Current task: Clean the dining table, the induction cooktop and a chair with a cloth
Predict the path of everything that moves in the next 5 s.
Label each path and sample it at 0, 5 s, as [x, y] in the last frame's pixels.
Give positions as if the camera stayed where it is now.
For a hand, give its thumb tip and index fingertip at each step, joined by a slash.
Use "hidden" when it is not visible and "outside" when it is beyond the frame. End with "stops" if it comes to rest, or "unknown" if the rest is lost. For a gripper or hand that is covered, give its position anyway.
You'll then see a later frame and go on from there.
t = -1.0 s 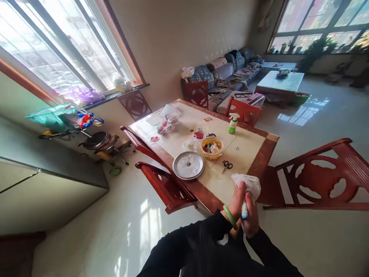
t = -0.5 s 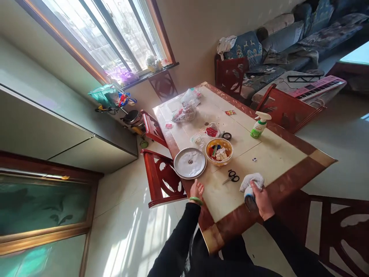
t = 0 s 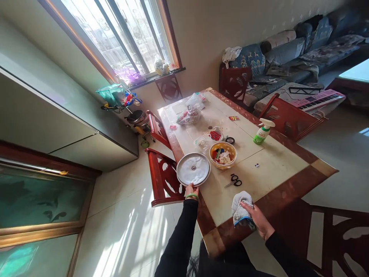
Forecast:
white cloth with blue trim: [242, 208] outside
right hand: [240, 202]/[239, 200] outside

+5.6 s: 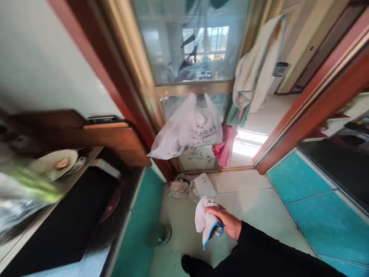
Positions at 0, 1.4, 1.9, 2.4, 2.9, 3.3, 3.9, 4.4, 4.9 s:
white cloth with blue trim: [208, 219] [261, 94] [239, 79] [248, 72] [243, 72] [236, 74] [227, 81] stops
right hand: [206, 209]/[205, 209] [262, 91]/[255, 95] [241, 76]/[236, 79] [251, 71]/[249, 73] [245, 70]/[244, 71] [237, 72]/[236, 74] [227, 82]/[226, 82] stops

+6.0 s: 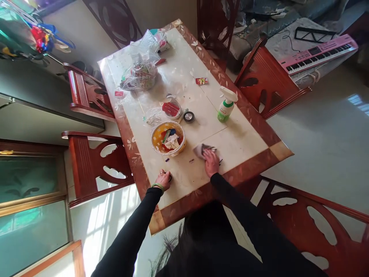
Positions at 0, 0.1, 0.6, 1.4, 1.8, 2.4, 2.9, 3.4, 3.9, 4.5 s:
white cloth with blue trim: [206, 152] [204, 155] [233, 132] [216, 161] [232, 162] [241, 149] [243, 144] [245, 147] [228, 152] [281, 149]
right hand: [211, 158]/[207, 151] [210, 159]/[204, 151] [230, 140]/[226, 133] [226, 167]/[219, 159] [238, 166]/[235, 157] [241, 156]/[241, 146] [242, 153]/[243, 144] [243, 157]/[244, 148] [230, 157]/[229, 148] [274, 152]/[289, 150]

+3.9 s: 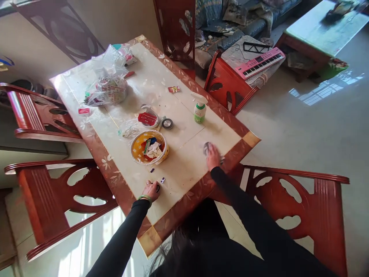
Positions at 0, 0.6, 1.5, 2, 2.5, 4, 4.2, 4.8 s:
white cloth with blue trim: [210, 150] [251, 139] [192, 164] [192, 166] [191, 176] [202, 154] [219, 145] [217, 108]
black-handled scissors: [157, 188] [155, 188] [158, 189] [158, 188] [158, 189] [187, 152] hidden hidden
green spray bottle: [199, 112] [199, 112] [199, 112] [199, 112] [199, 112] [199, 112] [197, 112] [189, 127]
right hand: [212, 155]/[210, 146] [246, 142]/[257, 138] [197, 163]/[190, 156] [199, 169]/[193, 161] [198, 179]/[191, 168] [202, 160]/[194, 154] [218, 153]/[214, 145] [215, 115]/[215, 106]

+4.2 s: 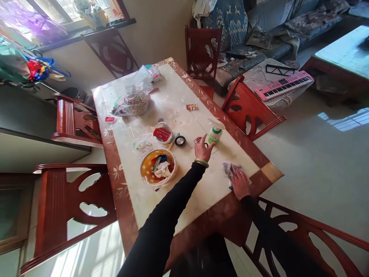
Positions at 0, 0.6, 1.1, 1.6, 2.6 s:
white cloth with blue trim: [232, 172] [234, 131] [221, 142] [203, 148] [223, 121]
green spray bottle: [213, 135] [202, 150] [192, 175] [191, 177] [199, 175]
left hand: [212, 144]/[208, 138] [210, 152]/[202, 148] [200, 178]/[188, 171] [199, 179]/[188, 172] [205, 178]/[198, 168]
right hand: [231, 182]/[227, 171] [231, 137]/[232, 129] [222, 141]/[217, 136] [207, 151]/[200, 146] [219, 129]/[219, 123]

